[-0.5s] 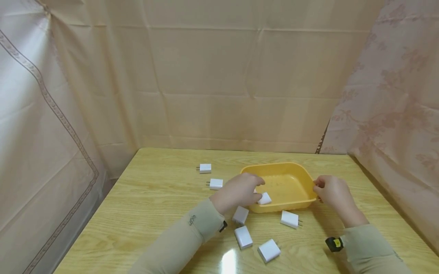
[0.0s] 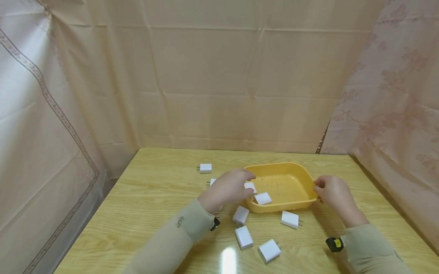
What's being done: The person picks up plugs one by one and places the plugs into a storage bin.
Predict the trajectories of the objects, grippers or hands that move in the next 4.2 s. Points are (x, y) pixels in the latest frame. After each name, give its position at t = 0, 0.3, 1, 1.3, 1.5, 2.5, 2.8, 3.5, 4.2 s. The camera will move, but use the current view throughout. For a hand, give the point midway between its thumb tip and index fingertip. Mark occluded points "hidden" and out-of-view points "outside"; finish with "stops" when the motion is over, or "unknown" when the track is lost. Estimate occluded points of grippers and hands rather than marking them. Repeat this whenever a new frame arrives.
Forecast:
left hand: (255, 184) (248, 182) (235, 182) (231, 185) (228, 186) (217, 190) (214, 195) (214, 205) (210, 215)

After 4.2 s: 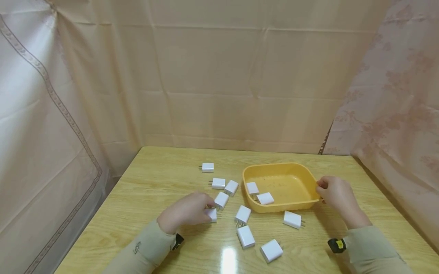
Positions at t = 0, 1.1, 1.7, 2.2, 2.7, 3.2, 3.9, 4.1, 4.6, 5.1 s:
white plug adapter: (211, 215) (211, 216) (211, 215) (212, 213) (212, 205) (216, 200) (226, 191) (229, 189) (238, 184) (242, 181)
left hand: (212, 215) (214, 215) (214, 215) (215, 214) (214, 207) (217, 202) (228, 192) (232, 190) (240, 186) (245, 182)

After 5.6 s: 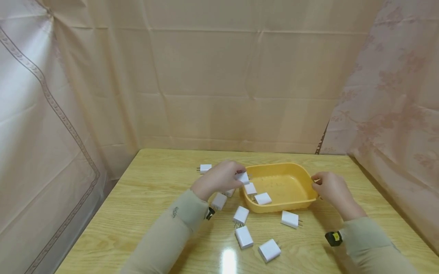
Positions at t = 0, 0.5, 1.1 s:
white plug adapter: (243, 178) (248, 176) (255, 177)
left hand: (245, 179) (250, 177) (257, 178)

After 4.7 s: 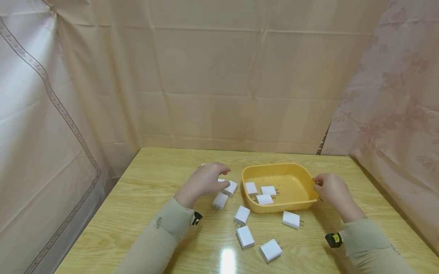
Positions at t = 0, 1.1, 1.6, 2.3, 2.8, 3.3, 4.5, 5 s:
left hand: (231, 178) (229, 187) (227, 193) (225, 200) (225, 202) (224, 203) (225, 200) (224, 193)

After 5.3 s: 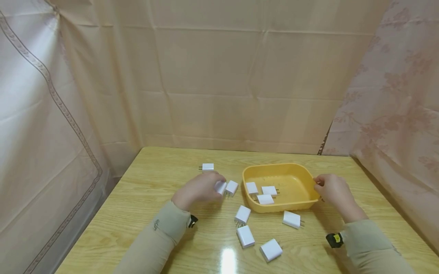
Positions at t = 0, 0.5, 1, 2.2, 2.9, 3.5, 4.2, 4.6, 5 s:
white plug adapter: (221, 187) (221, 181) (224, 179) (247, 175) (256, 171) (258, 175) (257, 182) stops
left hand: (224, 188) (225, 183) (228, 181) (251, 177) (259, 172) (260, 179) stops

